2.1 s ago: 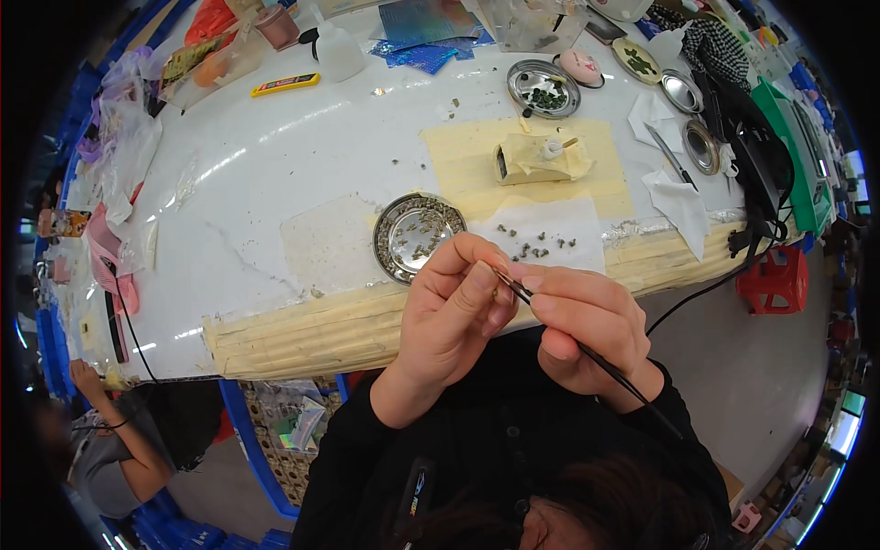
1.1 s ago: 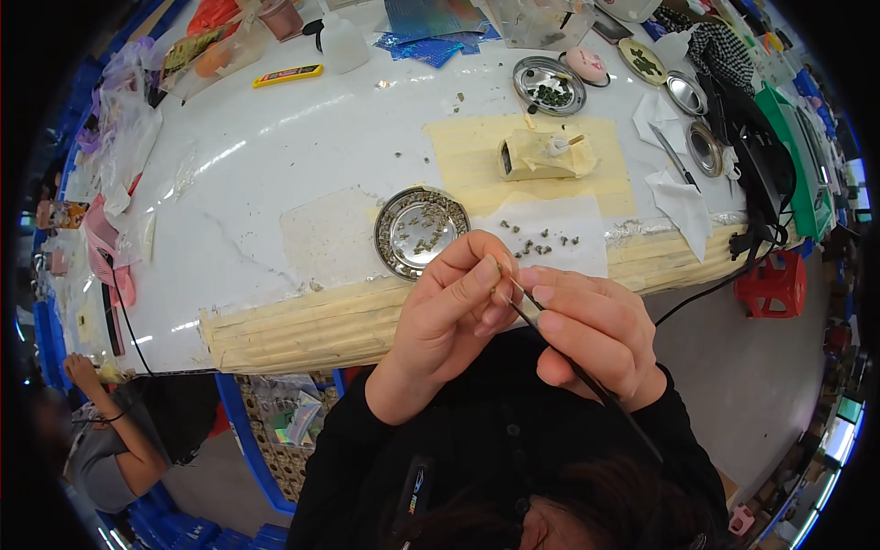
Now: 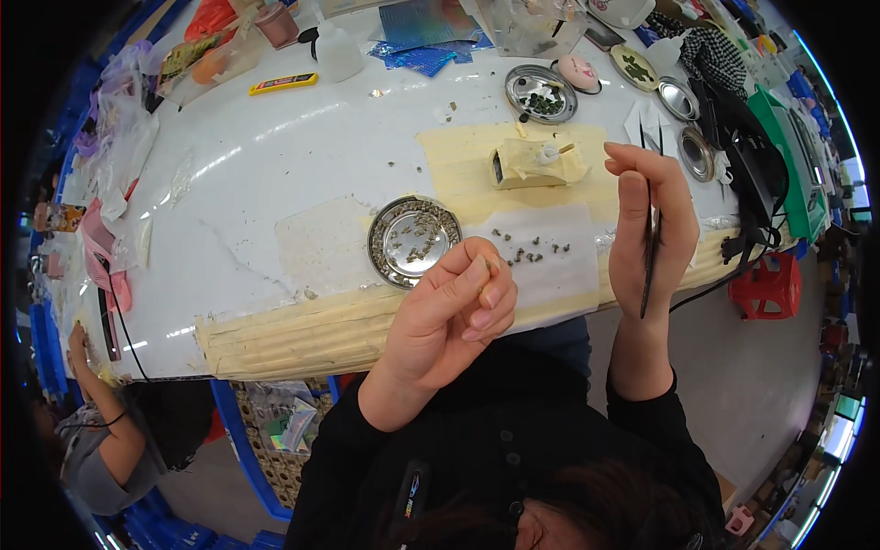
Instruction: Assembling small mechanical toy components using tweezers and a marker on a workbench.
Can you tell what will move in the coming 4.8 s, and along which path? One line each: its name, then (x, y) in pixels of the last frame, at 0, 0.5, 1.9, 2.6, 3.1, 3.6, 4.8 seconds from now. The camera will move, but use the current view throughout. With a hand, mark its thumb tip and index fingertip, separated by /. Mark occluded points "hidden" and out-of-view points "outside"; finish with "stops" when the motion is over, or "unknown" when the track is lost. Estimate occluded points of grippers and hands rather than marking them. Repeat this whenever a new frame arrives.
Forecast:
black tweezers: (650, 227) (615, 299) (581, 218) (604, 227) (599, 220) hidden hidden
right hand: (623, 168)/(618, 160) (563, 328)/(553, 276) (596, 194)/(545, 218) (607, 218)/(558, 226) (595, 212)/(556, 224) unknown

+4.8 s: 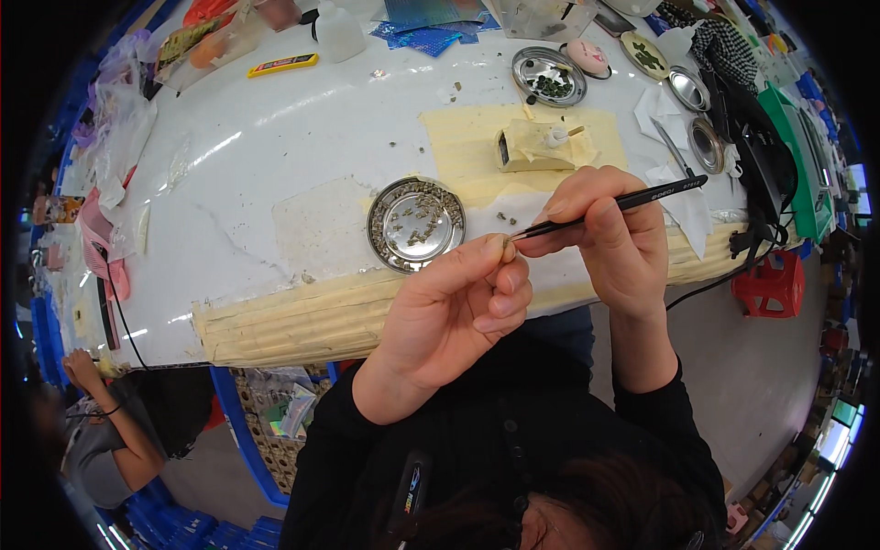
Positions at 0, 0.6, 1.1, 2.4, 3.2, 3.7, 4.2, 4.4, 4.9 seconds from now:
black tweezers: hidden (636, 191) (656, 164) (649, 165) (626, 224) (623, 231) (618, 229) (617, 227) (615, 218)
left hand: (484, 237)/(509, 256) (480, 238)/(491, 265) (489, 236)/(499, 268) unknown

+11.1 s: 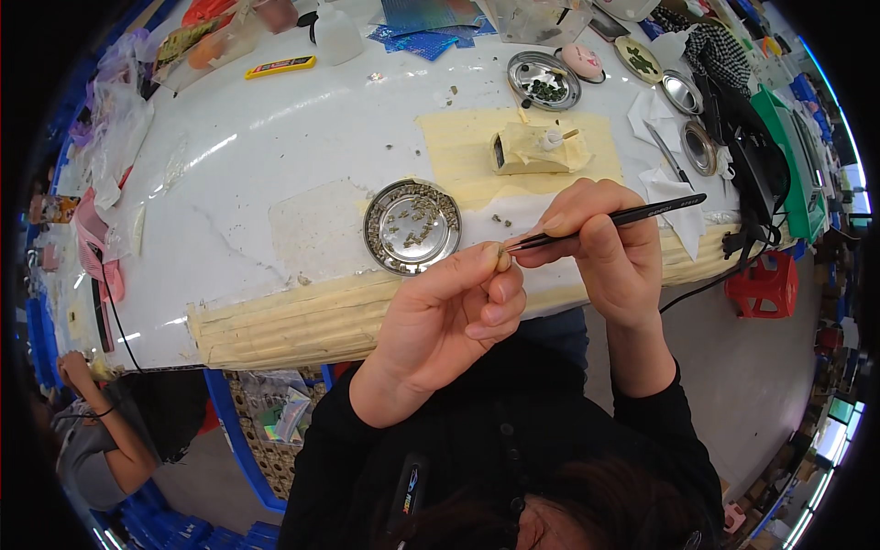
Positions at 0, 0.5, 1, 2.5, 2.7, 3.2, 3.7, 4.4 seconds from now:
black tweezers: hidden hidden hidden (626, 237) (626, 236) (621, 246) (629, 261) (599, 278)
tiny metal toy component: (503, 249) (504, 249) (504, 249) (490, 249) (492, 246) (500, 253) (502, 270) (503, 276)

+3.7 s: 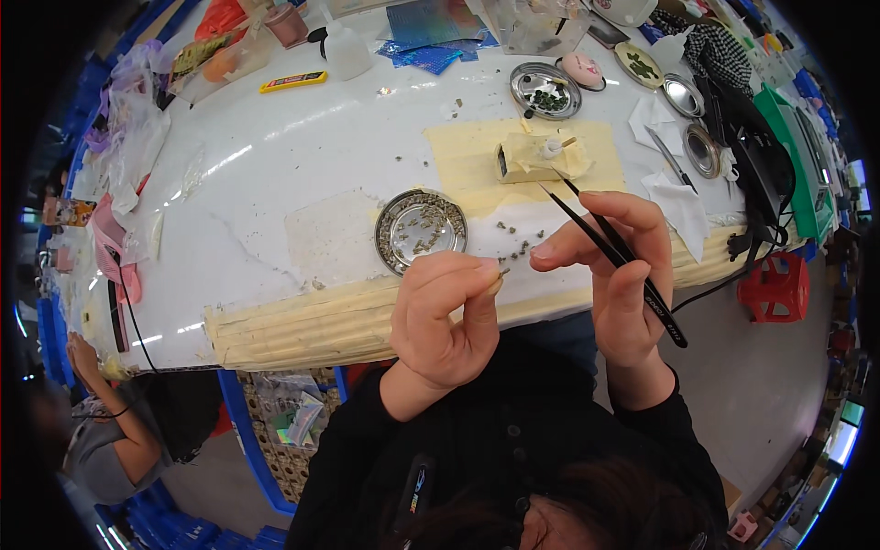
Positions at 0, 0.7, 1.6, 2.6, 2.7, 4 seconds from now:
black tweezers: (623, 260) (596, 278) (588, 277) (587, 285) (587, 285) (624, 182)
tiny metal toy component: (503, 272) (505, 278) (515, 281) (515, 282) (515, 281) (499, 226)
left hand: (481, 276)/(480, 269) (482, 281)/(480, 274) (498, 278)/(493, 274) (503, 281)/(498, 277) (503, 281)/(498, 277) (482, 232)/(506, 235)
right hand: (639, 274)/(581, 197) (535, 289)/(556, 267) (530, 285)/(551, 277) (534, 296)/(552, 291) (535, 295)/(553, 291) (592, 149)/(598, 133)

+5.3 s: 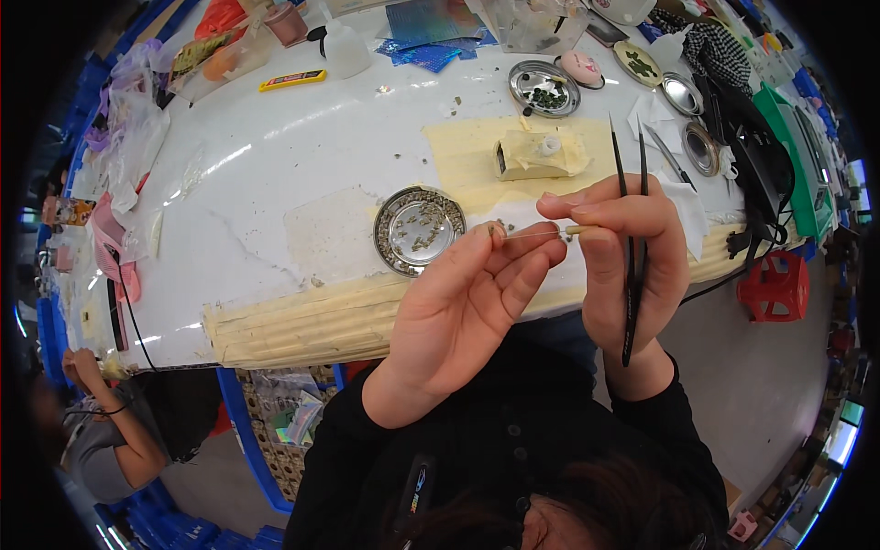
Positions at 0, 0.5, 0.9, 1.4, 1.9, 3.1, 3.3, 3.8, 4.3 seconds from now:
black tweezers: (635, 241) (631, 229) (631, 232) (631, 231) hidden (669, 181) (619, 154) (630, 161) (683, 183)
tiny metal toy component: (494, 228) (523, 263) (527, 269) (529, 270) (531, 270) (478, 245) (388, 185) (379, 150) (374, 144)
needle applicator with tan handle: (572, 230) (582, 230) (575, 229) (575, 232) hidden (617, 140) (570, 127) (552, 126) (552, 126)
left hand: (472, 234)/(505, 236) (502, 260)/(505, 254) (506, 263)/(508, 257) (506, 265)/(508, 260) (512, 265)/(515, 259) (461, 246)/(465, 240) (378, 183)/(380, 189) (365, 148)/(361, 158) (318, 219)/(300, 259)
right hand: (581, 232)/(590, 208) (596, 213)/(585, 209) (587, 215)/(583, 214) (583, 217)/(585, 215) unknown

